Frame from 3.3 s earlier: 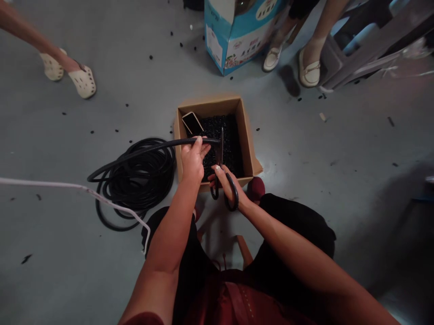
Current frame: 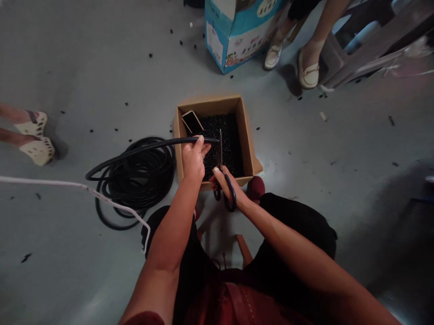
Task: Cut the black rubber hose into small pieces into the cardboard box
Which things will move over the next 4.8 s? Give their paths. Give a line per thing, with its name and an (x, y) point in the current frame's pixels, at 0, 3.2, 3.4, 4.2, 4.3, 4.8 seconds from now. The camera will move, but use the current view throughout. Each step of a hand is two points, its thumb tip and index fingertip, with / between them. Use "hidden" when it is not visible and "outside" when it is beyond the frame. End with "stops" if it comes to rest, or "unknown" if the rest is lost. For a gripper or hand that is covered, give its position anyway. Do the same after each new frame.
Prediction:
left hand: (203, 132)/(199, 138) (197, 137)/(193, 141) (197, 137)/(193, 141) (192, 131)/(191, 137) stops

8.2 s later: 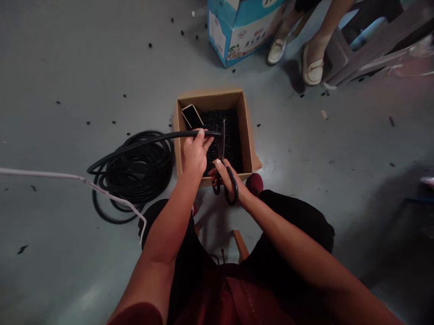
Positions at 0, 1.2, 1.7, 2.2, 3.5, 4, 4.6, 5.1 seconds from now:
left hand: (203, 125)/(200, 131) (207, 131)/(202, 135) (206, 134)/(202, 137) (206, 133)/(201, 137) (208, 128)/(203, 133) (212, 130)/(207, 135) (214, 131)/(209, 135) (200, 131)/(197, 133)

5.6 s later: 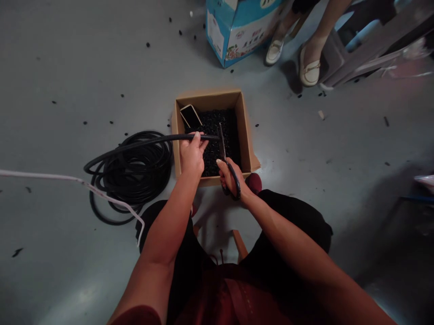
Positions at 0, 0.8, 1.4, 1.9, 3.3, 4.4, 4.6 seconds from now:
left hand: (198, 132)/(195, 134) (189, 127)/(187, 131) (196, 127)/(194, 132) (201, 128)/(197, 133) (192, 130)/(189, 131) (187, 127)/(183, 130) (185, 126)/(182, 130)

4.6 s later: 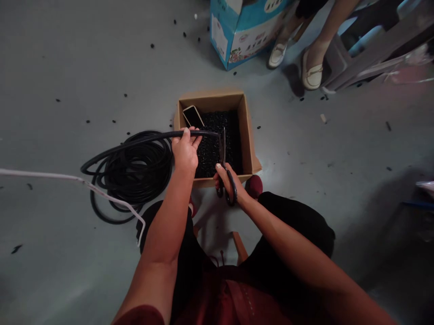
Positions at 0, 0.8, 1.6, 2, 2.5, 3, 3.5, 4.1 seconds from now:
left hand: (188, 126)/(185, 130) (193, 126)/(191, 131) (201, 128)/(197, 133) (200, 129)/(196, 132) (198, 128)/(195, 133) (195, 127)/(191, 130) stops
right hand: (213, 163)/(217, 171) (213, 162)/(214, 168) (217, 157)/(219, 166) (218, 156)/(221, 166) (215, 160)/(224, 168) (213, 165)/(220, 172) (215, 161)/(218, 171) (212, 164)/(214, 171)

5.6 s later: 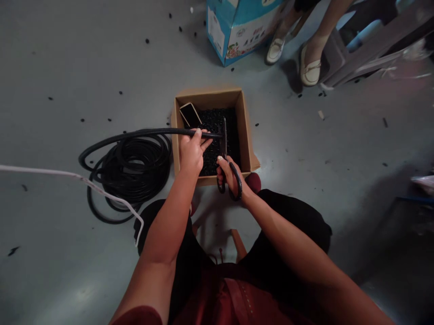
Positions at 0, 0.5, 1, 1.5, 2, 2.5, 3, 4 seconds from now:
black rubber hose: (182, 132) (181, 133) (179, 132) (146, 146) (104, 227) (98, 228) (105, 209) (121, 230)
black-handled scissors: (226, 160) (224, 162) (224, 166) (229, 190) (231, 241) (232, 183) (219, 176) (230, 214)
brown cardboard box: (213, 135) (213, 135) (213, 135) (213, 135) (213, 135) (213, 135) (215, 139) (222, 170)
left hand: (201, 126)/(197, 131) (198, 127)/(194, 132) (194, 125)/(190, 130) (169, 147)/(166, 150) (131, 218)/(126, 215) (119, 220)/(120, 213) (124, 207)/(126, 200) (155, 224)/(144, 220)
right hand: (215, 155)/(219, 165) (212, 160)/(220, 168) (213, 162)/(218, 171) (220, 188)/(222, 194) (224, 242)/(227, 243) (230, 195)/(234, 186) (221, 181)/(224, 175) (229, 219)/(231, 212)

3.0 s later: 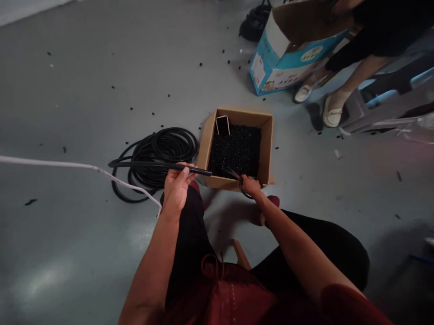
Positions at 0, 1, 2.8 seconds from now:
black rubber hose: (173, 166) (181, 184) (220, 206)
black-handled scissors: (239, 180) (244, 215) hidden
brown cardboard box: (237, 150) (241, 177) (251, 196)
left hand: (189, 168)/(184, 166) (207, 186)/(196, 183) (247, 217)/(242, 211)
right hand: (240, 184)/(243, 180) (242, 219)/(244, 214) unknown

